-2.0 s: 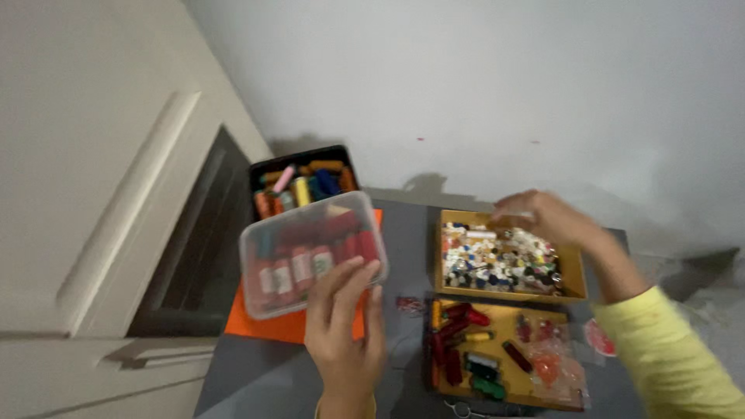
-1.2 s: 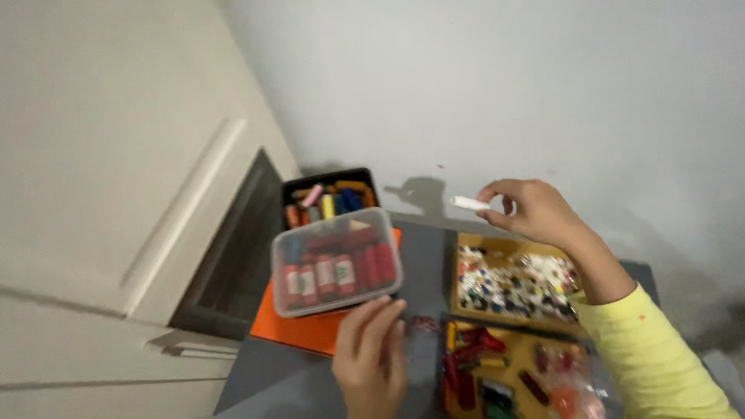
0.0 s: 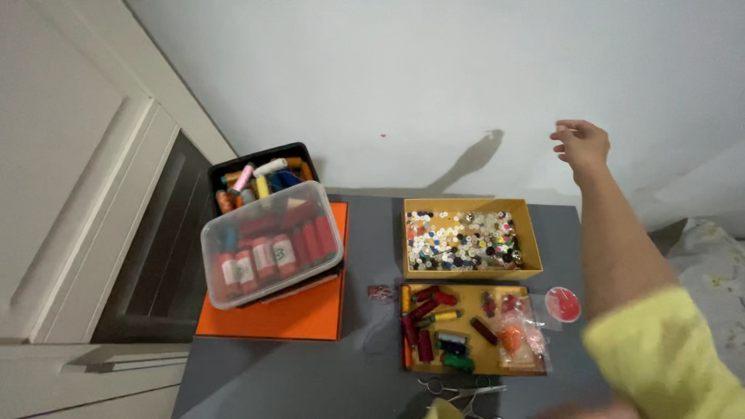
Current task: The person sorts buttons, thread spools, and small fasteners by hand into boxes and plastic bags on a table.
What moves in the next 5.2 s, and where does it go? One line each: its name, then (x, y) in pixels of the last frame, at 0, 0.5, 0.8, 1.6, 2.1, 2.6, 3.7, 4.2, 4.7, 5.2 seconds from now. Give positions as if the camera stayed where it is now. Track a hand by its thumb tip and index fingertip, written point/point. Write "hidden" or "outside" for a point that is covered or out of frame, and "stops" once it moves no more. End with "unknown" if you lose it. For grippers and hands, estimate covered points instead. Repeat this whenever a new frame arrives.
tangle of red thread: (380, 292) hidden hidden (416, 264) (396, 310) (378, 354) (405, 399) hidden hidden hidden
left hand: (540, 356)/(533, 346) (426, 173)/(422, 165) (405, 144)/(400, 133) (411, 259)/(412, 249) (376, 338)/(382, 311) (367, 353)/(362, 331) (405, 353)/(400, 335) (433, 396)/(423, 372) (332, 384)/(342, 368) (362, 375)/(348, 350)
right hand: (562, 128)/(558, 124) (413, 381)/(414, 351) (436, 411)/(437, 402) (475, 260)/(475, 261) (426, 279)/(424, 280) (393, 289)/(367, 266) (556, 322)/(547, 308) (501, 412)/(486, 384) (485, 418)/(475, 397) (424, 401)/(416, 377)

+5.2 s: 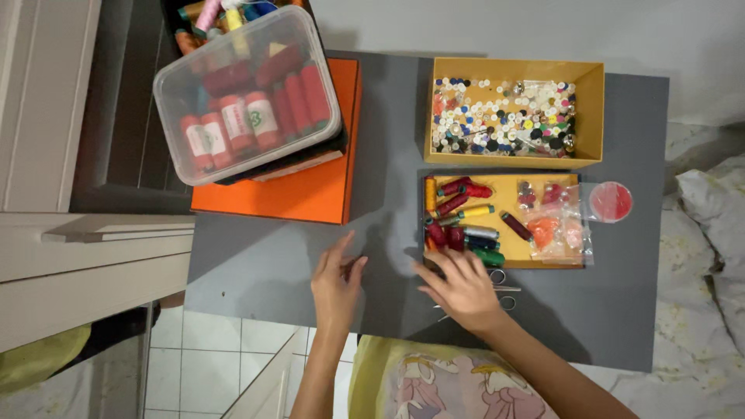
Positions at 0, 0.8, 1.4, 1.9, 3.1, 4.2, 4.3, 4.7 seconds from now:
small bag of yellow buttons: hidden hidden hidden hidden hidden (579, 143) (590, 143) (548, 226)
left hand: (363, 257)/(350, 232) (376, 242)/(368, 219) (406, 205)/(412, 178) (421, 169)/(430, 145) (451, 146)/(464, 118) (589, 113)/(581, 111) (595, 126)/(593, 116) (528, 199)/(532, 187)
right hand: (425, 287)/(420, 264) (469, 232)/(465, 218) (521, 132)/(520, 117) (508, 122)/(507, 117) (558, 135)/(556, 125) (599, 156)/(593, 147) (601, 158)/(594, 150) (577, 222)/(578, 216)

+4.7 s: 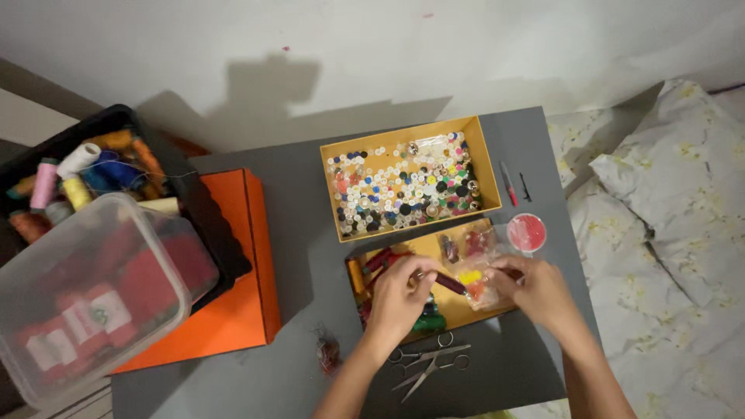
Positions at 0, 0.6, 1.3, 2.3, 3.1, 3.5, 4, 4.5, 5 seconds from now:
small bag of white buttons: (433, 151) (433, 151) (421, 165) (449, 253) hidden hidden hidden hidden hidden
small bag of orange buttons: (343, 183) (343, 183) (343, 183) hidden (339, 181) (421, 181) (443, 258) hidden hidden
left hand: (434, 273)/(435, 260) (337, 234)/(331, 218) (374, 185)/(372, 163) (360, 169)/(362, 167) (306, 195)/(307, 183) (410, 269)/(412, 259) (399, 237)/(410, 233) (363, 192)/(367, 192) (362, 163)/(363, 158)
right hand: (493, 272)/(493, 262) (445, 179)/(445, 160) (446, 153)/(435, 147) (456, 240)/(458, 221) (339, 182)/(337, 176) (425, 171)/(421, 173) (477, 229)/(479, 216) (379, 179)/(370, 177) (405, 169)/(405, 163)

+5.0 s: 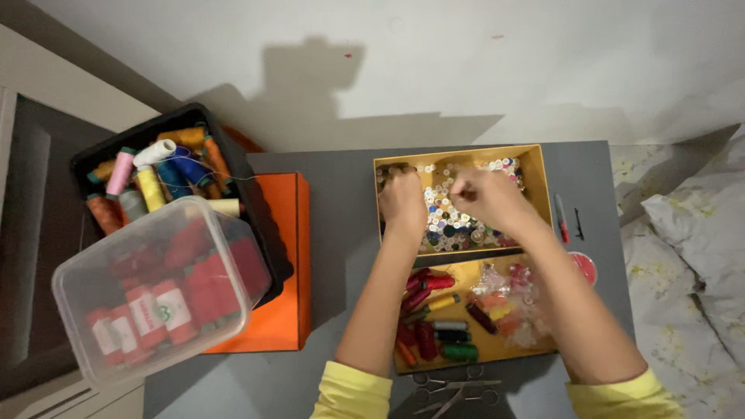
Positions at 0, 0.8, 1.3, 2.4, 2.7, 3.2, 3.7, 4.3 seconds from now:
small bag of yellow buttons: (499, 311) hidden hidden (488, 300) (487, 310) stops
small bag of orange buttons: hidden hidden hidden (478, 288) (473, 294) (473, 294) (438, 269) (473, 288)
left hand: (407, 186)/(408, 181) (503, 298)/(506, 284) (514, 322)/(506, 299) (491, 320)/(494, 295) (473, 313)/(462, 301) (455, 289)/(446, 269) (422, 277)/(421, 282) (461, 291)/(459, 286)
right hand: (454, 199)/(454, 193) (504, 269)/(486, 268) (526, 351)/(517, 341) (554, 280)/(563, 275) (557, 273)/(568, 263) (534, 304)/(536, 289) (476, 281)/(483, 271) (551, 278)/(556, 265)

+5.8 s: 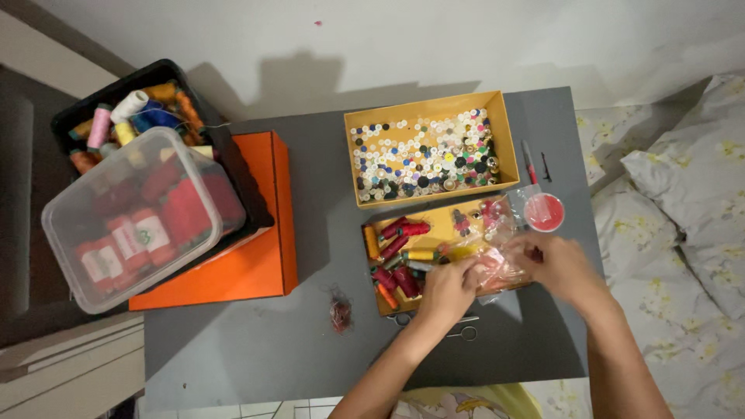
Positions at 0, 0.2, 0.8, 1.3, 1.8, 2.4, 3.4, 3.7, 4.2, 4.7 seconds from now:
left hand: (476, 269)/(478, 257) (439, 253)/(432, 232) (399, 244)/(388, 240) (384, 240)/(375, 227) (352, 212)/(347, 199) (394, 180)/(392, 170) (289, 315)/(287, 301) (365, 302)/(347, 266) (400, 240)/(398, 220) (391, 196)/(395, 186)
right hand: (516, 259)/(515, 247) (505, 252)/(499, 239) (444, 224)/(439, 218) (450, 216)/(442, 201) (400, 184)/(397, 181) (413, 184)/(407, 181) (340, 288)/(330, 281) (375, 297)/(371, 286) (547, 244)/(552, 235) (459, 144)/(455, 140)

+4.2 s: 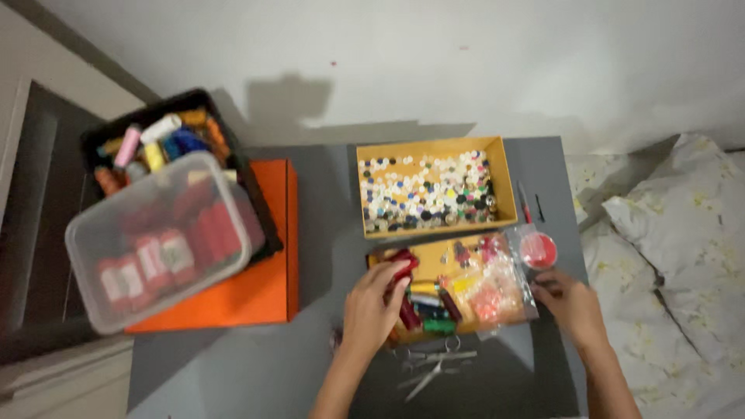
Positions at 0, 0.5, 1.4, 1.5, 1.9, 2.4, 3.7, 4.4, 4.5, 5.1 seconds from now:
left hand: (404, 282)/(403, 262) (396, 237)/(400, 228) (373, 238)/(378, 225) (359, 242)/(363, 229) (331, 261)/(332, 247) (347, 253)/(349, 237) (506, 254)/(508, 241) (361, 226)/(358, 213) stops
right hand: (538, 289)/(542, 281) (460, 190)/(456, 186) (479, 194)/(475, 190) (447, 238)/(442, 231) (361, 345)/(366, 342) (446, 201)/(443, 198) (552, 240)/(548, 237) (562, 217)/(563, 214) (521, 205)/(522, 194) (456, 202)/(453, 198)

